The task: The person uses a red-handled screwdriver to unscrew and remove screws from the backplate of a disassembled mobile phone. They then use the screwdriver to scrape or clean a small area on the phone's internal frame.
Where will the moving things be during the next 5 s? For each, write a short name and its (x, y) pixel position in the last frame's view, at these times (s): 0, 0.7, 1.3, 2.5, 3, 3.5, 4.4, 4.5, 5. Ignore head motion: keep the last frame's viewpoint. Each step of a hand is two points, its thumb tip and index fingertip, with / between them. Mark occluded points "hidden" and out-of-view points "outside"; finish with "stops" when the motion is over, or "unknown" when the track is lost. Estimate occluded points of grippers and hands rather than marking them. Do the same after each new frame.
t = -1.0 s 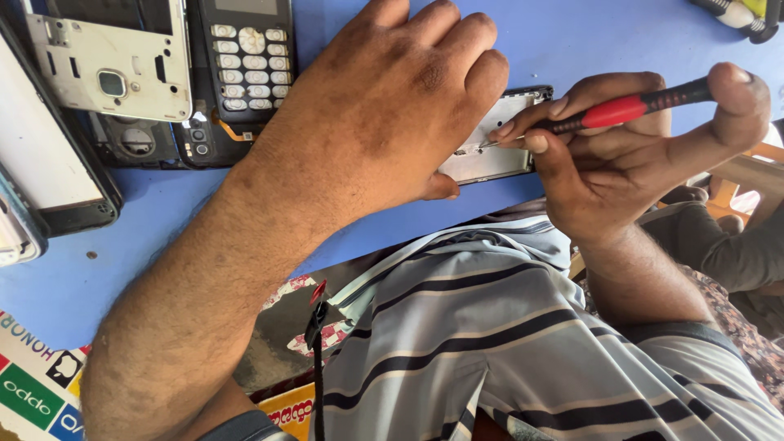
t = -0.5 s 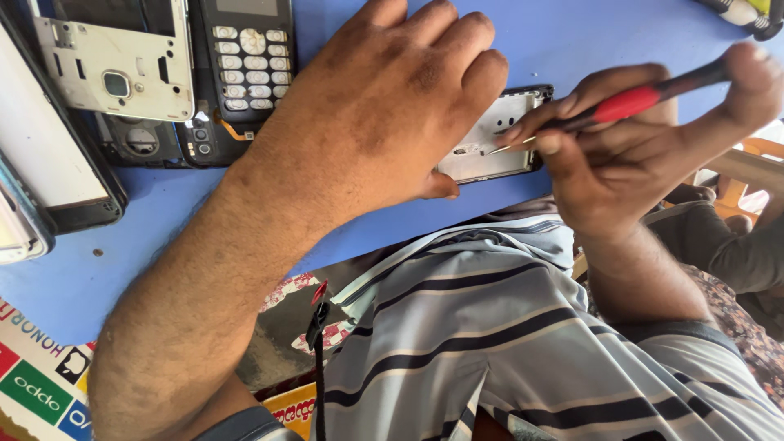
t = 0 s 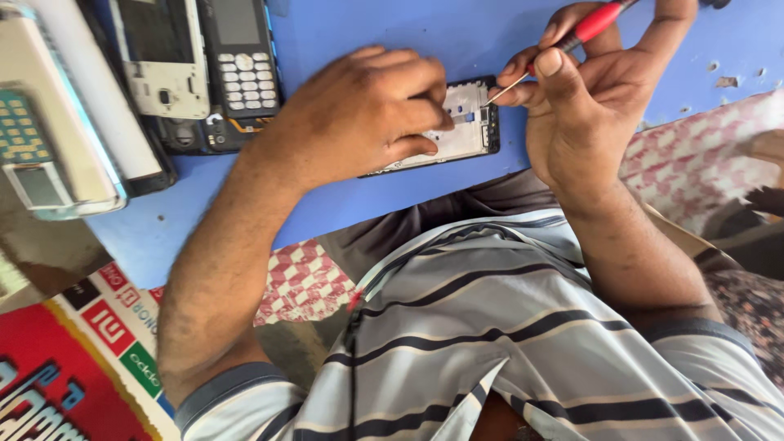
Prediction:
red-handled screwdriver: (593, 25) (248, 226) (400, 89) (568, 65) (593, 58) (594, 50) (588, 54) (590, 49) (596, 47)
black phone frame with silver backplate: (441, 129) (248, 333) (320, 197) (320, 197) (408, 134) (420, 160) (424, 183) (427, 184) (434, 182)
left hand: (431, 158)/(432, 130) (244, 333)/(232, 339) (307, 325)/(303, 317) (351, 301)/(336, 292) (445, 237)/(397, 148) (442, 225)/(414, 171) (437, 239)/(413, 238) (443, 243)/(420, 219) (437, 232)/(420, 232)
right hand: (545, 57)/outside (240, 269)/(235, 171) (375, 125)/(427, 28) (528, 102)/outside (565, 87)/outside (565, 78)/outside (553, 84)/outside (554, 85)/outside (556, 73)/outside

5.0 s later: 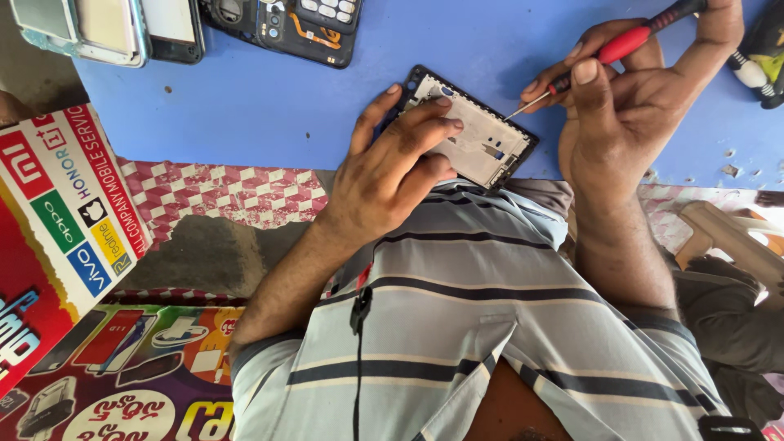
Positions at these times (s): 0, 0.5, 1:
left hand: (454, 172)/(439, 167) (401, 215)/(367, 200) (439, 166)/(452, 146)

